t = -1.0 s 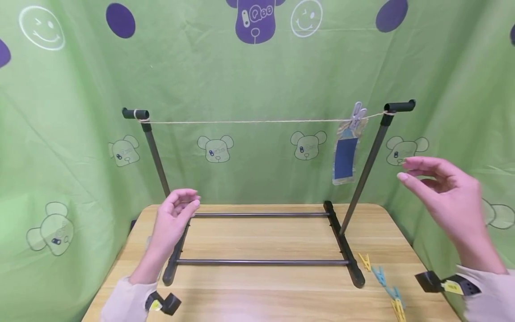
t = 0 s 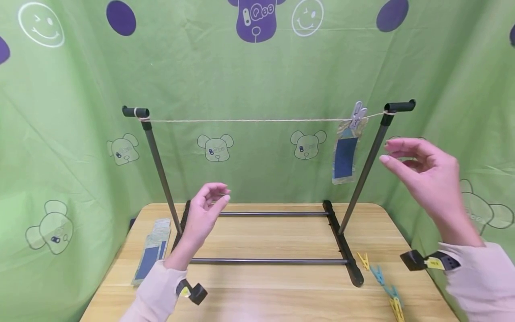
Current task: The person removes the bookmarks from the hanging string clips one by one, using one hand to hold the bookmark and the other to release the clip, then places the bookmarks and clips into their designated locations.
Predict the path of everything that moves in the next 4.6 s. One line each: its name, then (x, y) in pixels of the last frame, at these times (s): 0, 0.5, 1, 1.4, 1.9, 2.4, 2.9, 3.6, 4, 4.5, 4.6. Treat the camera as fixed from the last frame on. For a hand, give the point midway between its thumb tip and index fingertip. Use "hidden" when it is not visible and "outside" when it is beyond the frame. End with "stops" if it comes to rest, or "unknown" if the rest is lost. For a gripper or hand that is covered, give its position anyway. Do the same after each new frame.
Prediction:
left hand: (241, 192) (257, 191) (272, 191) (282, 191) (290, 183) (303, 179) (315, 182) (327, 184) (333, 186) stops
right hand: (396, 152) (392, 143) (390, 136) (391, 131) (392, 122) (389, 115) (386, 110) (379, 109) (377, 108) (371, 105) (371, 105)

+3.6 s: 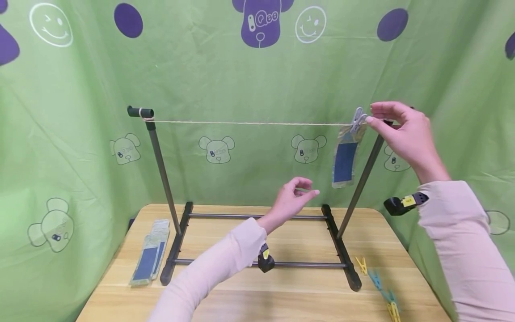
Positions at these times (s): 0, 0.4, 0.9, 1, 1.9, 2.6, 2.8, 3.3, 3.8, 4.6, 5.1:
blue bookmark in clear sleeve: (345, 157) (345, 157) (345, 157) (345, 157) (341, 161) (339, 162) (340, 163) (338, 163) (339, 162) (336, 161) (332, 161)

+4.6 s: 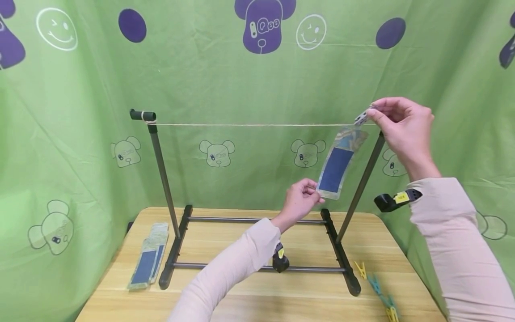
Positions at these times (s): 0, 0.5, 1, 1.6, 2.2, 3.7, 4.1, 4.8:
blue bookmark in clear sleeve: (336, 165) (332, 165) (325, 165) (319, 167) (316, 172) (284, 180) (277, 185) (258, 187)
lavender clothespin: (364, 117) (362, 122) (362, 127) (366, 133) (369, 145) (382, 173) (386, 179) (392, 197)
left hand: (332, 192) (327, 192) (322, 192) (316, 194) (311, 198) (283, 209) (275, 214) (259, 217)
right hand: (381, 110) (380, 114) (379, 119) (379, 124) (379, 137) (393, 162) (396, 169) (402, 187)

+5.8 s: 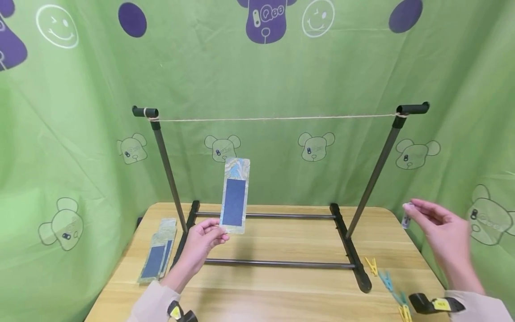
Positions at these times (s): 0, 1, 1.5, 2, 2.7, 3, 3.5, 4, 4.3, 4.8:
blue bookmark in clear sleeve: (235, 197) (198, 210) (180, 214) (165, 217) (152, 225) (152, 229) (151, 237) (151, 243) (150, 246) (153, 250)
lavender clothespin: (406, 217) (409, 231) (407, 236) (408, 242) (406, 252) (408, 257) (407, 265) (405, 274) (403, 279) (398, 282)
left hand: (237, 226) (204, 239) (186, 243) (172, 246) (161, 250) (160, 253) (156, 259) (155, 265) (155, 270) (156, 273)
right hand: (419, 205) (419, 219) (416, 224) (414, 231) (412, 239) (415, 245) (412, 253) (411, 262) (410, 266) (406, 272)

